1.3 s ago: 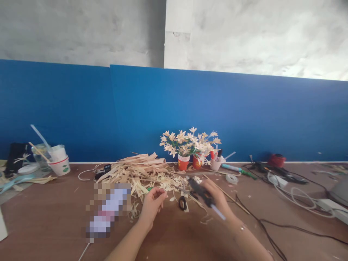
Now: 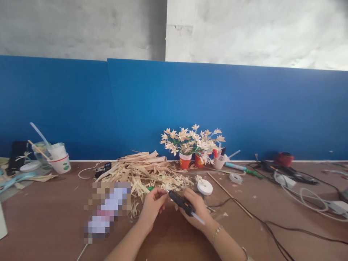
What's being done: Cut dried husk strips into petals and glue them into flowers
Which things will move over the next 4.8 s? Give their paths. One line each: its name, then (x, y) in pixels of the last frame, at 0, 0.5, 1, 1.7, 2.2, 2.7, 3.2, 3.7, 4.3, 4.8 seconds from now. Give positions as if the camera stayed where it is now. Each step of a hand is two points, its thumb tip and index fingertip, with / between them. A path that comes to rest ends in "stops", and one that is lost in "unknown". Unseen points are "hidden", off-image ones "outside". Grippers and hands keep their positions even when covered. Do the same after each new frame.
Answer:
black hot glue gun: (182, 203) (181, 203) (182, 203) (182, 203) (182, 203) (183, 203) (188, 196) (234, 196) (239, 200) (239, 200)
small husk petal: hidden hidden hidden hidden hidden hidden hidden hidden (172, 200) (173, 191)
right hand: (183, 205)/(181, 204) (184, 207)/(183, 205) (184, 207)/(183, 206) (184, 207)/(184, 207) (183, 207)/(184, 206) (183, 207)/(184, 206) (192, 201)/(192, 195) (240, 202)/(240, 198) (175, 199)/(176, 200) (179, 193)/(176, 195)

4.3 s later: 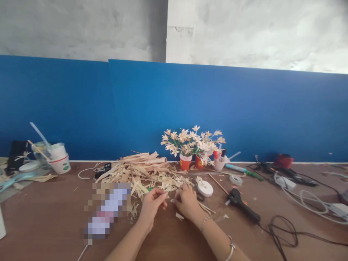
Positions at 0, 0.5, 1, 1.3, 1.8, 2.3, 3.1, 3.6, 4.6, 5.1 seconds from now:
small husk flower: (165, 192) (165, 193) (166, 193) (166, 194) (168, 196) stops
small husk petal: (172, 201) (173, 192) (171, 193) (170, 193) (169, 195) (170, 195) (170, 195) hidden hidden hidden
left hand: (168, 194)/(164, 194) (168, 195)/(164, 192) (168, 195)/(164, 191) (169, 196)/(165, 193) (170, 198)/(168, 196) (171, 199)/(168, 198) (171, 200)/(169, 198) (171, 198)/(168, 199) (175, 202)/(170, 203) (172, 201)/(168, 202)
right hand: (176, 201)/(176, 201) (179, 195)/(176, 196) (177, 195)/(174, 197) (176, 195)/(173, 196) (174, 197)/(171, 198) (175, 196)/(172, 195) (176, 198)/(173, 194) (178, 191)/(177, 192) (172, 196)/(176, 204) (175, 196)/(176, 200)

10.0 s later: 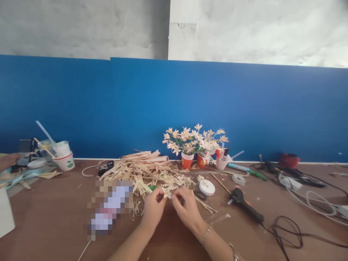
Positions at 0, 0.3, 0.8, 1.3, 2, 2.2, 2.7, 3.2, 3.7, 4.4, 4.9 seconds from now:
left hand: (165, 197)/(166, 198) (165, 198)/(165, 200) (165, 198)/(166, 199) (166, 198)/(166, 201) (169, 199)/(168, 202) (170, 199)/(168, 203) (170, 199)/(168, 204) (170, 202)/(170, 207) (167, 199)/(167, 204) (170, 200)/(168, 205) (171, 197)/(168, 196)

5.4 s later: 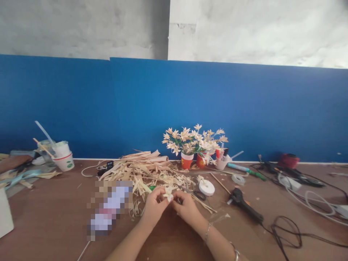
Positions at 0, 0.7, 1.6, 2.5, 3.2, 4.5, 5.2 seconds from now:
small husk flower: (169, 194) (169, 195) (170, 195) (171, 198) (174, 187) (218, 174) (213, 176)
left hand: (170, 197)/(167, 199) (171, 199)/(167, 204) (172, 199)/(167, 206) (170, 201)/(171, 206) (170, 197)/(171, 192) (162, 186)/(161, 192) (162, 186)/(162, 191)
right hand: (173, 202)/(171, 205) (172, 202)/(170, 205) (172, 196)/(176, 200) (172, 194)/(176, 200) (174, 194)/(175, 199) (217, 180)/(215, 182) (214, 183)/(211, 184)

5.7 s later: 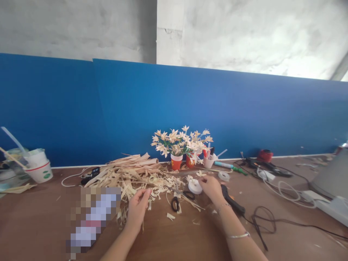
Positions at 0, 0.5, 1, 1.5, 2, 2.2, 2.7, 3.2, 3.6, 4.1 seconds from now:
black-handled scissors: (179, 199) (179, 199) (178, 200) (176, 201) (177, 200) (177, 199) (178, 191) (178, 189) (176, 189) (168, 180)
left hand: (151, 189)/(152, 195) (144, 187)/(150, 192) (142, 187)/(145, 184) (141, 190)/(143, 184) (153, 201)/(158, 197) (152, 199)/(158, 195) (132, 200)/(141, 189) (142, 198)/(152, 187) (136, 194)/(143, 185) (139, 193)/(146, 186)
right hand: (201, 181)/(199, 184) (196, 189)/(194, 192) (190, 190)/(186, 192) (185, 194)/(183, 196) (184, 193)/(182, 195) (179, 198)/(183, 197) (187, 198)/(183, 194) (184, 196)/(184, 189) (181, 194)/(177, 190) (174, 180)/(171, 177)

